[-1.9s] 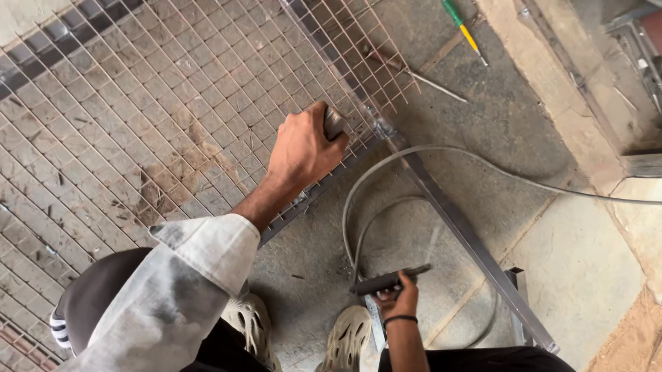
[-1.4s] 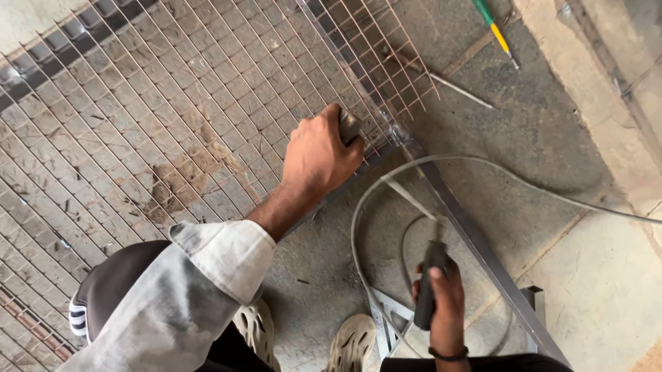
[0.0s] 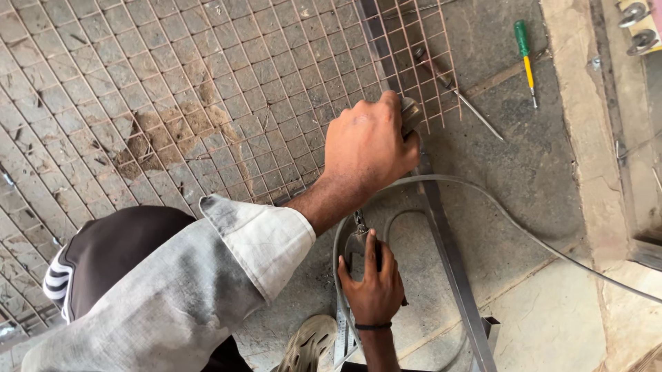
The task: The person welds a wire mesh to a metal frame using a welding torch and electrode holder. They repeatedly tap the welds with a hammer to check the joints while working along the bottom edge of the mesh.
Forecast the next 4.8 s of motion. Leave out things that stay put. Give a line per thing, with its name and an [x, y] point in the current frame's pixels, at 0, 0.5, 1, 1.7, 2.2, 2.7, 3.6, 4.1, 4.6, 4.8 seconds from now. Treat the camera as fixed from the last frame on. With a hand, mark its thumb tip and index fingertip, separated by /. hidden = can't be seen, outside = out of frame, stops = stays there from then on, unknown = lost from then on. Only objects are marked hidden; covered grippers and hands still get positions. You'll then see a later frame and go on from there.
metal hammer: [411, 114] [413, 120] [407, 119] [405, 117] [402, 116] [404, 117] [392, 120] stops
black electrode holder with welding rod: [359, 253] [376, 256] [350, 263] [347, 262] [347, 260] [347, 260] [356, 262] [355, 261] [355, 272] [339, 258]
left hand: [404, 134]/[388, 121] [407, 142]/[391, 125] [399, 139]/[386, 126] [399, 139]/[384, 122] [397, 136]/[381, 121] [398, 138]/[384, 124] [388, 134]/[375, 125] [386, 134]/[374, 124] stops
right hand: [342, 257]/[371, 230] [348, 256]/[396, 230] [328, 265]/[366, 236] [330, 265]/[361, 239] [329, 261]/[362, 234] [328, 260]/[362, 231] [349, 250]/[376, 231] [346, 247]/[380, 228] [330, 252]/[380, 232] [318, 251]/[371, 226]

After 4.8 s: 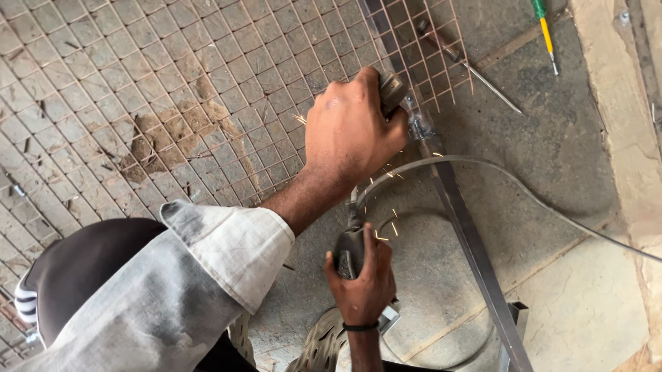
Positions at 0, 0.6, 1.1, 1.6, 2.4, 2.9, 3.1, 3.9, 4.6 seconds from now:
black electrode holder with welding rod: [351, 248] [375, 244] [371, 245] [371, 246] stops
right hand: [328, 242]/[383, 213] [355, 235]/[398, 216] [349, 238]/[397, 217] [344, 239]/[396, 218] [343, 237]/[391, 215] [343, 235]/[392, 212] [344, 234]/[392, 213] [348, 237]/[396, 215] [341, 235]/[382, 216]

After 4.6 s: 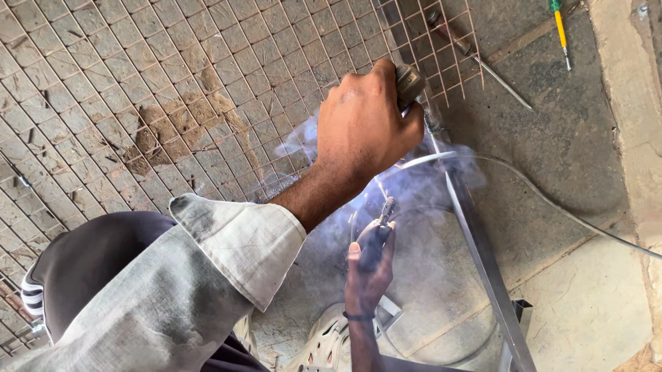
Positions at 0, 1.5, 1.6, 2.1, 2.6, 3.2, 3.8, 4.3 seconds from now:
metal hammer: [410, 84] [410, 82] [412, 82] [409, 84] [387, 89] [426, 90] [449, 82] [452, 87]
black electrode holder with welding rod: [374, 240] [379, 242] [381, 242] [385, 241] [389, 245] [405, 252] [422, 222] [411, 203]
left hand: [406, 104]/[389, 94] [406, 103]/[389, 93] [409, 104]/[392, 90] [404, 104]/[388, 97] [389, 107]/[374, 91] [427, 113]/[410, 88] [452, 100]/[435, 87] [452, 107]/[437, 89]
right hand: [350, 230]/[390, 212] [356, 230]/[407, 209] [359, 230]/[410, 210] [364, 234]/[411, 216] [368, 243]/[413, 226] [384, 247]/[427, 234] [403, 218]/[446, 207] [388, 192]/[439, 182]

